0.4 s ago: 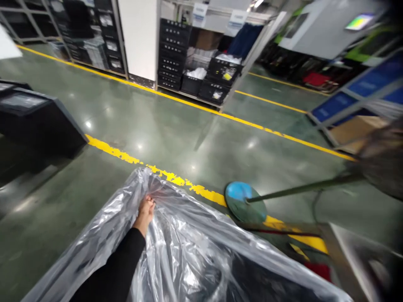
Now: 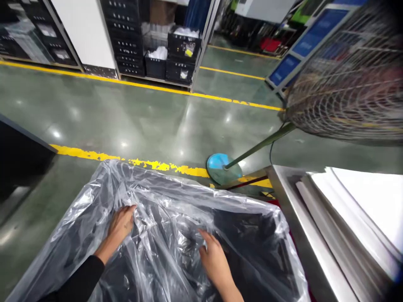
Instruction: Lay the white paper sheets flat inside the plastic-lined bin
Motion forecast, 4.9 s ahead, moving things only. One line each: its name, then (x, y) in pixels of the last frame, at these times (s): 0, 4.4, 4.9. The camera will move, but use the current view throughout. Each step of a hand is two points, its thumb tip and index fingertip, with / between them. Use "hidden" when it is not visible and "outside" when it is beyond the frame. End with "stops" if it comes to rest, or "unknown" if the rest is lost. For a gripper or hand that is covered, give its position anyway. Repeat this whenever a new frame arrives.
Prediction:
white paper sheet: hidden (178, 255) (171, 263)
clear plastic bin liner: (173, 247) (185, 190) (185, 190)
left hand: (137, 216)/(138, 209) (112, 233)/(112, 229) unknown
right hand: (209, 247)/(201, 232) (235, 297)/(225, 264) (217, 282)/(207, 261)

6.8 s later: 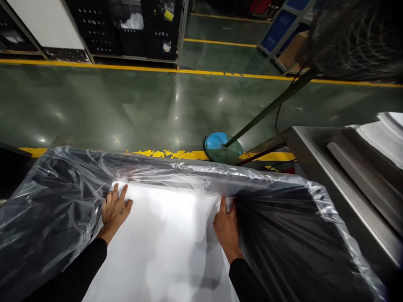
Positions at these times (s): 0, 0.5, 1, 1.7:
white paper sheet: (167, 252) (173, 253) (171, 254) (163, 269)
left hand: (128, 199)/(126, 186) (128, 196)/(125, 186) (143, 189)/(126, 182) (124, 287)/(128, 268)
right hand: (222, 212)/(224, 196) (226, 216)/(225, 198) (228, 219)/(224, 199) (228, 298)/(221, 275)

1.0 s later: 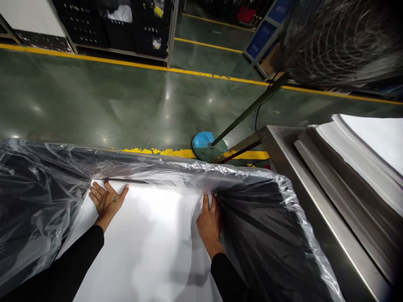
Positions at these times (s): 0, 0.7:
white paper sheet: (151, 250) (143, 266)
left hand: (125, 186)/(107, 179) (100, 288)/(106, 268)
right hand: (209, 212)/(206, 194) (206, 289)/(200, 267)

